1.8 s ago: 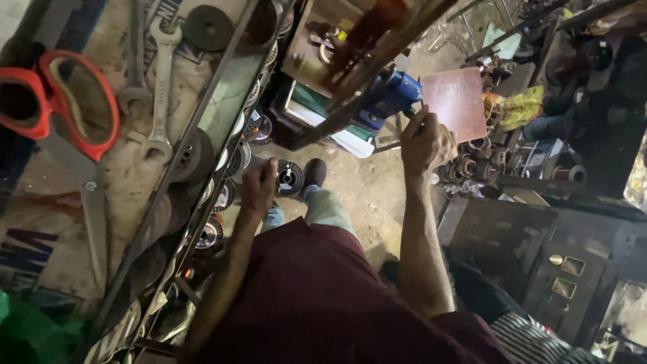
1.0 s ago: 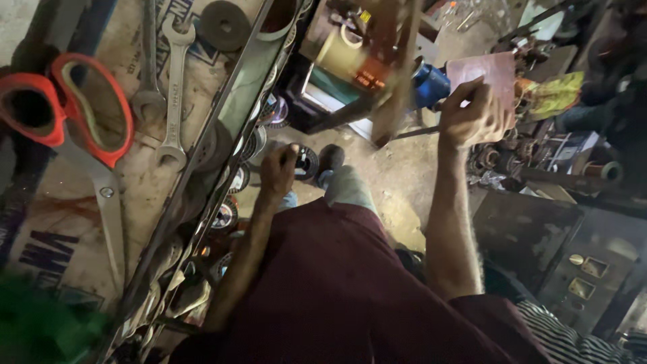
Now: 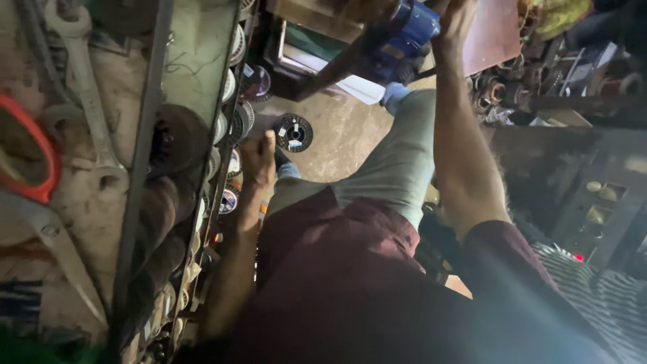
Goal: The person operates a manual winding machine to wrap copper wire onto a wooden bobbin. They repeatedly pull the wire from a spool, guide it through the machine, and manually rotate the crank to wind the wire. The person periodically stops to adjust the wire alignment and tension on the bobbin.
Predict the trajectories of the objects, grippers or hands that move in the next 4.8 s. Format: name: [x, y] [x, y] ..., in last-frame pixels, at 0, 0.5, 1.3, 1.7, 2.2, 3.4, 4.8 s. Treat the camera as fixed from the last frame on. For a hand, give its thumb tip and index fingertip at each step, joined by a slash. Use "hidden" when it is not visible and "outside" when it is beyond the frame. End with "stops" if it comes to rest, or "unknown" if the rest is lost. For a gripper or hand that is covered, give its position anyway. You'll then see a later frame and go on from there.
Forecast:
black metal crank handle: [425, 46] [419, 48] [438, 67] [464, 20] [427, 33] [418, 68] [422, 41]
wooden bobbin frame with copper wire coil: [349, 30] [364, 31] outside outside outside outside outside
left hand: [271, 130]/[266, 150] [267, 134]/[265, 154] [275, 123]/[279, 123] [279, 123]/[277, 123] [265, 151]/[268, 148] [275, 130]/[277, 132] [277, 127]/[279, 135]
right hand: outside [422, 51]/[435, 36] [499, 42]/[472, 55] outside [414, 31]/[420, 32] [432, 70]/[422, 78] [424, 20]/[426, 18]

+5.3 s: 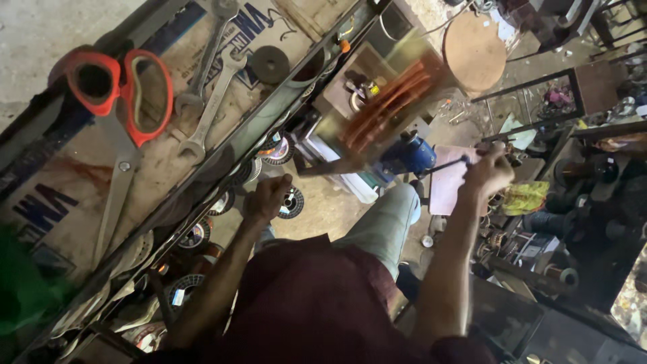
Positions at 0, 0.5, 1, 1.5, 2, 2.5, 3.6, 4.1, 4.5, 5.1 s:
black metal crank handle: [457, 161] [414, 194] [428, 168] [465, 160] [424, 196] [438, 158] [433, 198] [420, 173] [422, 195] [413, 173]
wooden bobbin frame with copper wire coil: [389, 104] [389, 99] [386, 110] [388, 102] [382, 104] [393, 93] [386, 104] [392, 91] [394, 102] [388, 108]
left hand: [291, 178]/[287, 194] [291, 177]/[287, 192] [290, 181]/[286, 195] [291, 176]/[288, 190] [286, 178]/[278, 192] [284, 181]/[281, 192] [284, 186]/[284, 195] [283, 187]/[277, 199] [285, 185]/[279, 202] [279, 193]/[278, 204]
right hand: [497, 145]/[475, 156] [435, 194]/[419, 198] [428, 155]/[432, 158] [514, 150]/[494, 155] [438, 192]/[424, 196] [418, 156]/[437, 154] [448, 192]/[436, 196] [412, 170]/[417, 160] [412, 214]/[410, 194] [407, 169]/[423, 160]

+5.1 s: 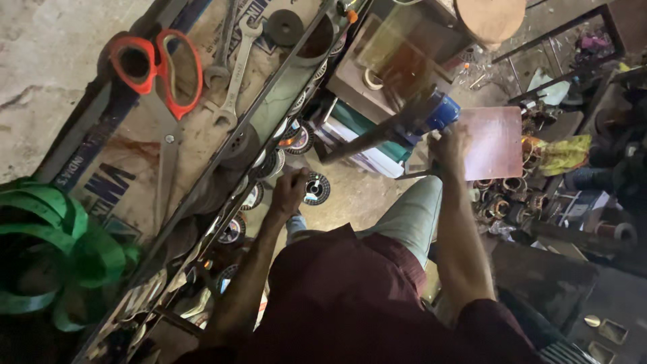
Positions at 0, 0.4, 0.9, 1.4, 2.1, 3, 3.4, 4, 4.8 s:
black metal crank handle: [437, 134] [437, 154] [463, 108] [432, 161] [442, 142] [479, 108] stops
wooden bobbin frame with copper wire coil: [404, 76] [406, 66] [398, 69] [396, 70] [390, 84] [403, 64] [396, 75] [400, 69] [389, 75]
left hand: [306, 170]/[306, 182] [307, 170]/[306, 178] [308, 161]/[305, 175] [313, 161]/[309, 176] [317, 157]/[314, 171] [320, 152]/[310, 169] [321, 149]/[314, 168] [338, 126]/[328, 142] [315, 151]/[319, 145]
right hand: [431, 136]/[446, 124] [428, 173]/[430, 171] [472, 112]/[469, 111] [430, 171]/[431, 171] [435, 141]/[442, 134] [428, 113]/[444, 82] [429, 92]/[429, 90] [418, 94]/[427, 90] [418, 99]/[430, 86]

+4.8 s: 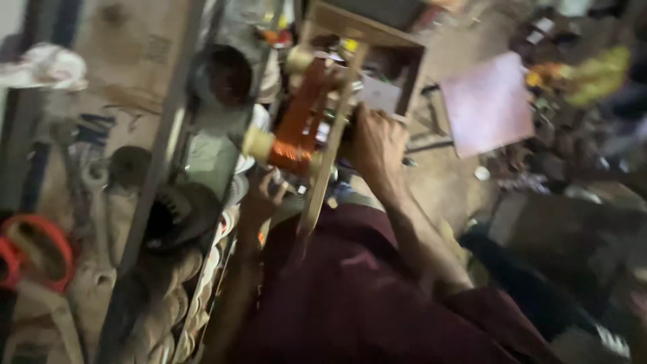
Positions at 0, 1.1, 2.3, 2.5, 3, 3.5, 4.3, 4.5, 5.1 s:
wooden bobbin frame with copper wire coil: [308, 116] [315, 104] [319, 105] [320, 103] [320, 106] [312, 98] [321, 97] [315, 98] [315, 93]
left hand: [278, 187]/[280, 180] [230, 160]/[227, 159] [229, 68]/[218, 62] [230, 68]/[232, 68] [233, 73]/[229, 67] [248, 66]/[250, 67] [307, 78]/[312, 76] [260, 61]/[264, 59] [307, 80]/[311, 54]
right hand: [349, 134]/[358, 116] [337, 123]/[350, 108] [345, 129]/[356, 112] [345, 128]/[355, 111] [347, 129]/[358, 114] [353, 115]/[360, 82] [343, 105]/[346, 104] [352, 106]/[355, 104] [349, 103]/[353, 101]

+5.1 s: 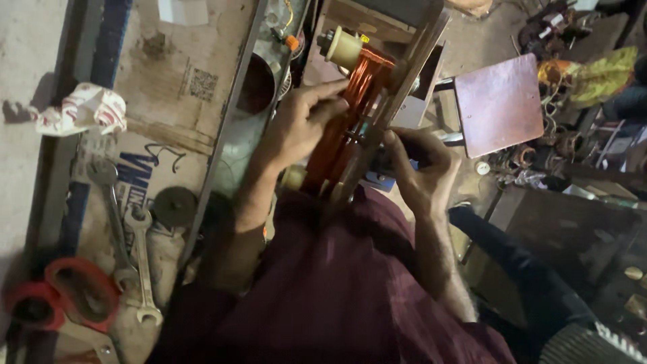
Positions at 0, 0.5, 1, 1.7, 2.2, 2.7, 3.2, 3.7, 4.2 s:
left hand: [343, 106]/[348, 79] [356, 130]/[357, 104] [348, 120]/[353, 109] [352, 123]/[356, 103] [344, 121]/[346, 89] [333, 129]/[342, 118] [330, 105]/[333, 101] [342, 113]/[340, 92] [334, 111]/[337, 104]
right hand: [390, 135]/[393, 131] [375, 134]/[376, 130] [364, 142]/[365, 134] [366, 146]/[366, 138] [371, 149]/[375, 147] [359, 148]/[363, 146] [349, 123]/[355, 118] [346, 109]/[348, 102] [353, 110]/[354, 104]

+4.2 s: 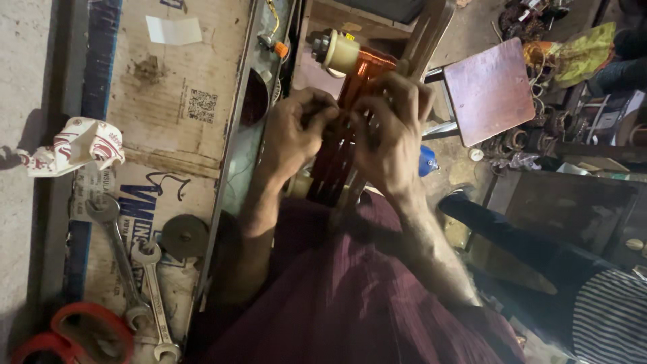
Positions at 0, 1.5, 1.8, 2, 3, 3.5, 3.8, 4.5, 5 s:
wooden bobbin frame with copper wire coil: [349, 123] [378, 144] [396, 144] [391, 149] [364, 141] [361, 139] [376, 148] [366, 142] [368, 143]
left hand: [335, 115]/[337, 108] [331, 129]/[332, 118] [325, 122]/[326, 107] [318, 111]/[313, 89] [347, 107]/[354, 102] [355, 118]/[355, 102] [377, 142]/[368, 96] [362, 131]/[371, 112] [365, 131]/[375, 117]
right hand: [356, 114]/[356, 107] [372, 134]/[383, 114] [406, 123]/[424, 112] [424, 113]/[444, 105] [418, 107]/[434, 99] stops

